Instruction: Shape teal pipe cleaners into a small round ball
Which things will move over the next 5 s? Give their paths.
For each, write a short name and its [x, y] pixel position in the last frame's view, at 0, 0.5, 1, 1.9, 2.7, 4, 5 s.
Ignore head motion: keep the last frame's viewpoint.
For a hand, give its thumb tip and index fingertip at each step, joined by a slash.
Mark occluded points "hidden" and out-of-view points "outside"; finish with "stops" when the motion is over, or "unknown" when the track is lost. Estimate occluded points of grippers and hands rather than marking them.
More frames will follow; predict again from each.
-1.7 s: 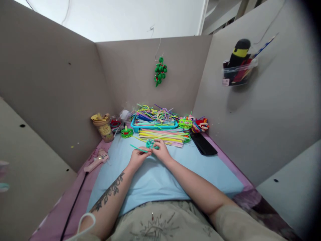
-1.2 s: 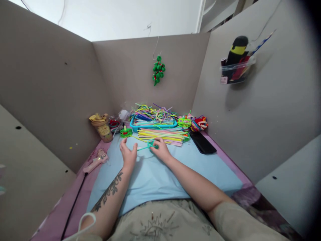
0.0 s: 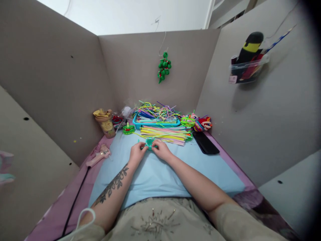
teal pipe cleaner ball: [149, 144] [149, 144] [150, 143] [151, 144] [151, 142] [150, 146] [153, 149]
left hand: [148, 147]/[147, 145] [147, 146]/[146, 146] [149, 145]/[149, 145] [151, 149]/[151, 149] [152, 149]/[151, 153] [148, 146]/[149, 148] [150, 144]/[149, 147]

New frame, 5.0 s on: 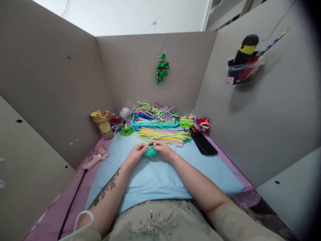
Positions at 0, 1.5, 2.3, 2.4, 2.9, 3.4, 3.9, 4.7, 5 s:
teal pipe cleaner ball: [151, 151] [151, 150] [151, 148] [151, 148] [151, 148] [147, 140] [147, 145] [149, 148] [149, 148]
left hand: [148, 146]/[147, 149] [148, 148]/[148, 149] [149, 152]/[149, 153] [149, 153]/[149, 153] [147, 151]/[147, 152] [149, 146]/[142, 134] [149, 150]/[146, 136] [151, 153]/[151, 141] [154, 153]/[150, 140]
right hand: [153, 149]/[155, 149] [151, 147]/[151, 148] [151, 152]/[151, 151] [151, 152]/[151, 151] [152, 151]/[150, 146] [152, 143]/[151, 142] [154, 143]/[155, 141] [153, 147]/[155, 144] [153, 148]/[154, 144]

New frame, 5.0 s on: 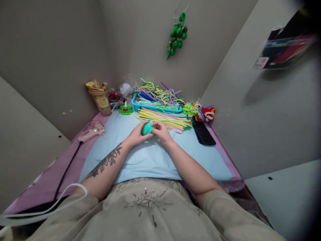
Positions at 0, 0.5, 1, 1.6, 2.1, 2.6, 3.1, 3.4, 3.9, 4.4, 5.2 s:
teal pipe cleaner ball: [147, 129] [147, 131] [143, 127] [142, 125] [145, 129] [146, 132] [147, 133] [146, 132] [147, 137] [145, 130] [144, 129]
left hand: [151, 135]/[149, 122] [149, 137]/[151, 125] [146, 130]/[144, 120] [146, 129]/[143, 119] [147, 129]/[147, 123] [148, 130]/[149, 125] [148, 130]/[150, 126] [148, 129]/[150, 125] [147, 129]/[151, 129] [148, 138]/[149, 124] [146, 128]/[146, 121]

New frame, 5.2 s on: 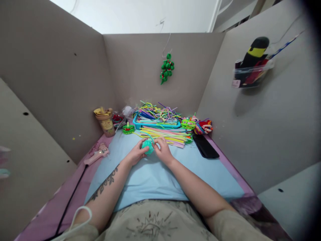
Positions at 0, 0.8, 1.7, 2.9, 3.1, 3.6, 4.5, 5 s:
left hand: [149, 146]/[148, 139] [149, 146]/[145, 137] [150, 145]/[145, 138] [142, 139]/[143, 141] [144, 140]/[145, 142] [146, 142]/[144, 145] [142, 139]/[142, 141] [145, 141]/[144, 143]

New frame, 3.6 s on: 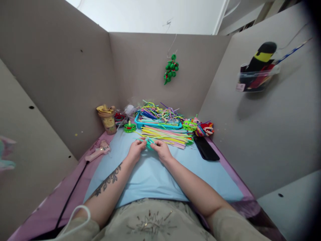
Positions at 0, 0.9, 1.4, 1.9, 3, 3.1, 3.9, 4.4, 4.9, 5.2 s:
teal pipe cleaner ball: [149, 145] [148, 145] [149, 147] [150, 146] [150, 145] [151, 146] [154, 139] [152, 141] [151, 143] [150, 144]
left hand: [147, 142]/[146, 144] [143, 139]/[143, 140] [147, 140]/[146, 142] [147, 141]/[146, 141] [147, 141]/[146, 140] [148, 142]/[147, 141] [142, 140]/[139, 138] [145, 145]/[146, 144] stops
right hand: [150, 145]/[154, 147] [154, 146]/[153, 140] [152, 145]/[152, 146] [153, 145]/[154, 147] [155, 143]/[153, 141] [154, 144]/[153, 144] [155, 144]/[155, 144] [155, 144]/[155, 144] [154, 146]/[154, 145] [153, 148]/[151, 144]

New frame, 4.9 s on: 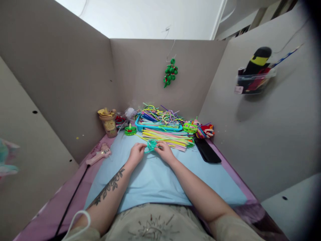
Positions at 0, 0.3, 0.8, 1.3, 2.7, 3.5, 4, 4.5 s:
right hand: [155, 148]/[155, 148] [154, 151]/[152, 147] [153, 152]/[149, 151] [154, 147]/[153, 149] [152, 150]/[152, 153] [154, 153]/[152, 155] [155, 152]/[153, 153] [155, 152]/[153, 152]

